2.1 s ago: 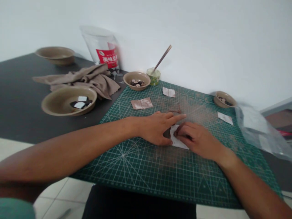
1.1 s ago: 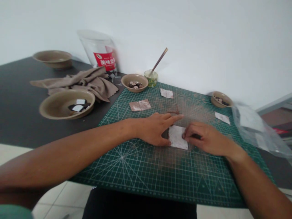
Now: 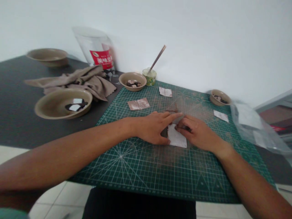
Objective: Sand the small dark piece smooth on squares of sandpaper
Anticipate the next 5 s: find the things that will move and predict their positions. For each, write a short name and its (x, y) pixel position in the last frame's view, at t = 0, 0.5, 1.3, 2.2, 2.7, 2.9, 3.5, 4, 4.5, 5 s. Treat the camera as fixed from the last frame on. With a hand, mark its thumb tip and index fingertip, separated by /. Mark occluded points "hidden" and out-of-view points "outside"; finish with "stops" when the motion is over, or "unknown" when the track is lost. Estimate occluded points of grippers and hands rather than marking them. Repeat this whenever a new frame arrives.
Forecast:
small dark piece: (177, 128) (175, 136) (171, 137) (174, 124) (177, 133) (170, 130) (179, 141) (174, 134) (177, 128) (183, 134)
right hand: (177, 131)/(178, 132) (177, 137)/(177, 139) (176, 138)/(174, 140) (178, 129)/(177, 131) (176, 135)/(177, 137) (175, 134)/(174, 135) (180, 139)/(180, 142) (180, 137)/(179, 139) (180, 133)/(180, 134) (182, 137)/(182, 138)

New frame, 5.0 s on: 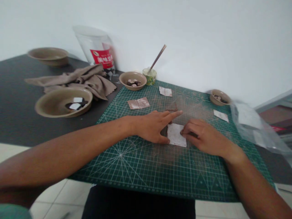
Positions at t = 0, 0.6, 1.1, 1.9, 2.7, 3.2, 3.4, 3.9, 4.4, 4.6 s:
small dark piece: (182, 133) (172, 129) (180, 125) (179, 135) (181, 131) (173, 139) (179, 126) (177, 138) (171, 132) (180, 132)
right hand: (182, 135)/(182, 137) (178, 132)/(177, 134) (178, 128)/(180, 130) (179, 136)/(180, 139) (182, 132)/(181, 135) (177, 139)/(177, 141) (181, 130)/(181, 132) (179, 137)/(178, 141) (178, 133)/(176, 135) (181, 134)/(180, 137)

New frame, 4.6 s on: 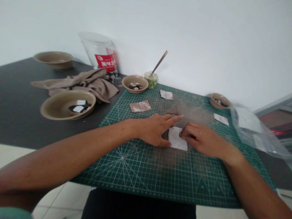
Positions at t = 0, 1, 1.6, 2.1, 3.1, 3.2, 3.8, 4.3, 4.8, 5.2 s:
small dark piece: (181, 134) (186, 121) (185, 125) (185, 120) (184, 118) (184, 118) (181, 121) (181, 117) (181, 114) (181, 111)
left hand: (170, 145)/(184, 116) (183, 132)/(186, 116) (185, 130)/(189, 123) (187, 128)/(192, 114) (182, 123)/(189, 111) (182, 124)/(190, 112) (184, 124)/(189, 117) (162, 95)/(165, 98) (170, 100)/(171, 104) (178, 109)/(182, 107)
right hand: (181, 137)/(180, 139) (190, 124)/(192, 128) (190, 124)/(187, 122) (188, 121)/(188, 118) (184, 119)/(182, 113) (185, 120)/(183, 114) (183, 121)/(182, 117) (156, 152)/(157, 155) (153, 153)/(153, 156) (186, 115)/(188, 117)

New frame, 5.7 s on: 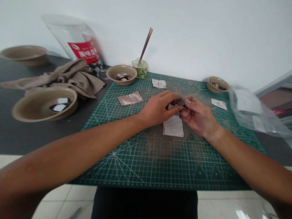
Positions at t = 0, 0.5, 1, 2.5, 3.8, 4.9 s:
small dark piece: (180, 103) (179, 104) (178, 106) (164, 94) (162, 88) hidden
large white sandpaper square: (173, 126) (173, 126) (173, 126) (174, 124) (189, 96) (162, 86)
left hand: (179, 108)/(181, 101) (179, 110)/(181, 102) (179, 111)/(181, 103) (168, 95)/(167, 93) (165, 90)/(165, 87) (180, 140)/(179, 137)
right hand: (185, 100)/(185, 104) (183, 102)/(182, 105) (182, 103)/(181, 105) (180, 122)/(173, 113) (184, 104)/(182, 110) (136, 97)/(137, 92)

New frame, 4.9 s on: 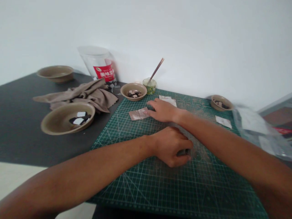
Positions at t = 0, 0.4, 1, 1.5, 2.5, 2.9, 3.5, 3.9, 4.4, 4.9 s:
small dark piece: hidden hidden (185, 128) (186, 125) (187, 127) (188, 124) (188, 124) (188, 124) (184, 126) (175, 138)
brown-stained sandpaper piece: (139, 114) (152, 116) (177, 134) (178, 139) stops
left hand: (188, 159)/(187, 155) (191, 159)/(189, 155) (187, 133)/(188, 126) (187, 130)/(191, 119) (187, 131)/(195, 123) (189, 129)/(194, 121) (189, 129)/(193, 123) (190, 130)/(193, 124) (183, 127)/(189, 121) (173, 125)/(178, 126)
right hand: (146, 112)/(147, 107) (159, 111)/(157, 109) (183, 135)/(183, 146) (191, 124)/(187, 131) (190, 125)/(184, 127) (192, 121)/(185, 129) (188, 126)/(183, 128) (189, 130)/(185, 130) (185, 130)/(179, 129) (175, 142)/(179, 142)

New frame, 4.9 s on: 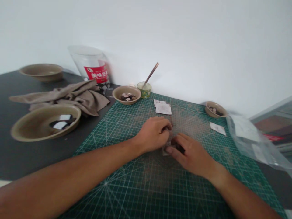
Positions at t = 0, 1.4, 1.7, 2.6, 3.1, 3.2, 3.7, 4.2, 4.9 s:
small dark piece: (168, 146) (168, 151) (169, 146) (172, 154) (167, 148) (172, 142) (167, 152) (171, 143) (170, 147)
brown-stained sandpaper piece: (167, 148) (165, 150) (167, 152) stops
left hand: (166, 132)/(171, 132) (164, 152)/(164, 140) (164, 157)/(163, 142) stops
right hand: (167, 151)/(172, 150) (171, 156)/(169, 156) (172, 150)/(170, 152) (173, 156)/(172, 160) (172, 151)/(171, 154) (174, 147)/(173, 150) (171, 152)/(170, 155) (172, 148)/(171, 151) (173, 150)/(171, 153)

